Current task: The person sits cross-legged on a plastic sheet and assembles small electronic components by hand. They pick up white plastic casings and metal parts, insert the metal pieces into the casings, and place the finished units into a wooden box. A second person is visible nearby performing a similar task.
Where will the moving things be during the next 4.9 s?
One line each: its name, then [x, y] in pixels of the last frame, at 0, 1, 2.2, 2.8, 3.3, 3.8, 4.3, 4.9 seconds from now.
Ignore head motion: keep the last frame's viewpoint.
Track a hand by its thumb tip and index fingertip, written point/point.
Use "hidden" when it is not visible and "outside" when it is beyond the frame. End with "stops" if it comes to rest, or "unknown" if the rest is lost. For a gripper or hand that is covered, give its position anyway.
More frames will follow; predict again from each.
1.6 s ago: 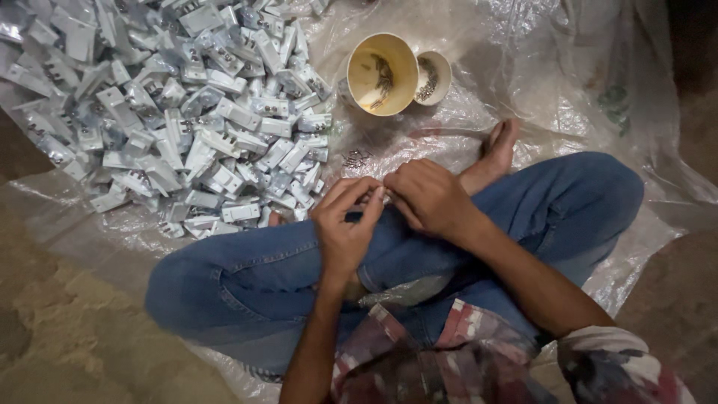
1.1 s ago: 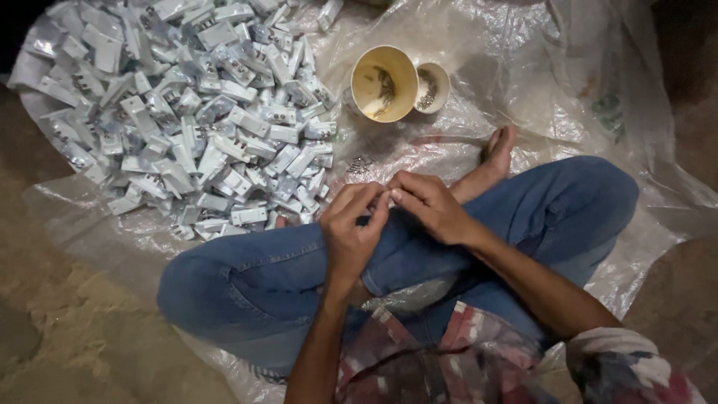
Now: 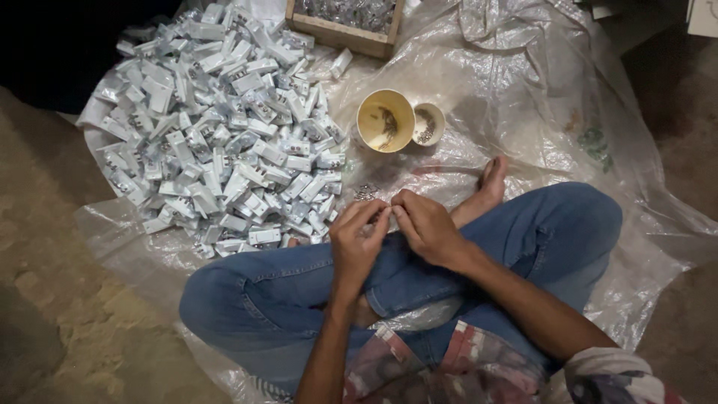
small metal terminal with screw: [390, 205] [392, 203] [388, 201] [386, 202] [392, 208] [394, 222] [395, 246] [152, 53]
left hand: [387, 212]/[383, 202] [387, 208]/[385, 199] [381, 204]/[378, 196] [378, 204]/[378, 200] [384, 204]/[395, 212] [385, 212]/[393, 223] [390, 234]/[387, 242] [148, 68]/[160, 57]
right hand: [396, 210]/[397, 206] [397, 203]/[397, 208] [396, 202]/[393, 197] [396, 199]/[394, 197] [400, 207]/[399, 202] [406, 224]/[399, 221] [411, 255]/[402, 247] [403, 217]/[399, 204]

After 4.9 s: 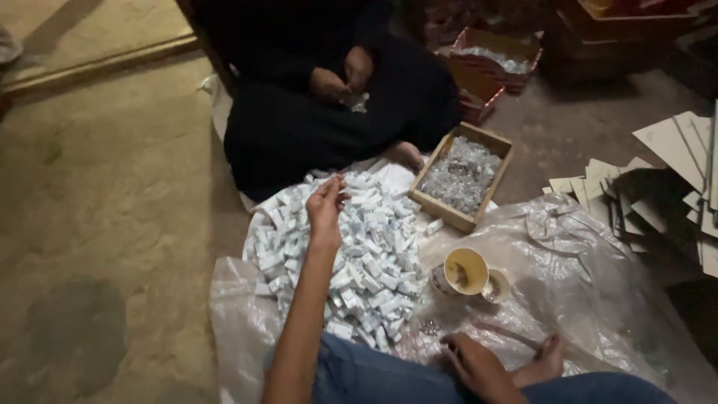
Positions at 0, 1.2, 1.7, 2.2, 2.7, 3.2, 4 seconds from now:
small metal terminal with screw: [340, 176] [322, 128] [323, 120] [324, 126] [324, 126] [324, 126] [329, 135]
left hand: [334, 181]/[341, 179] [319, 135]/[328, 132] [320, 127]/[330, 124] [323, 131]/[330, 130] [322, 132]/[325, 130] [322, 132]/[325, 129] [329, 140]/[331, 140]
right hand: [447, 353]/[446, 339] [462, 338]/[463, 333] [459, 331]/[460, 328] [457, 332]/[458, 328] [456, 330]/[458, 329] [456, 329]/[458, 327] [459, 340]/[462, 340]

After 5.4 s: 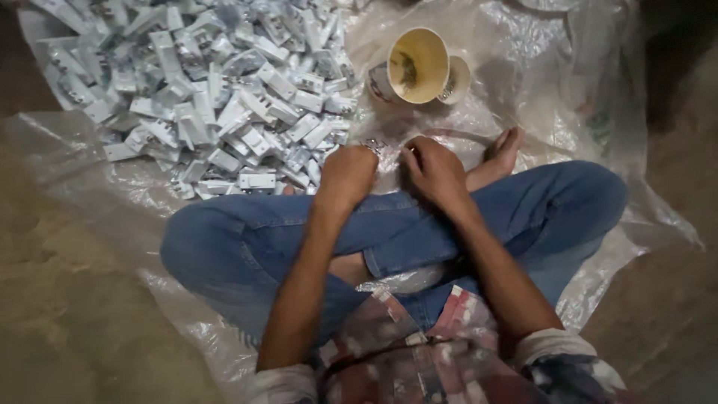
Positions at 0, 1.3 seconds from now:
left hand: [365, 170]/[362, 168] [408, 156]/[409, 141]

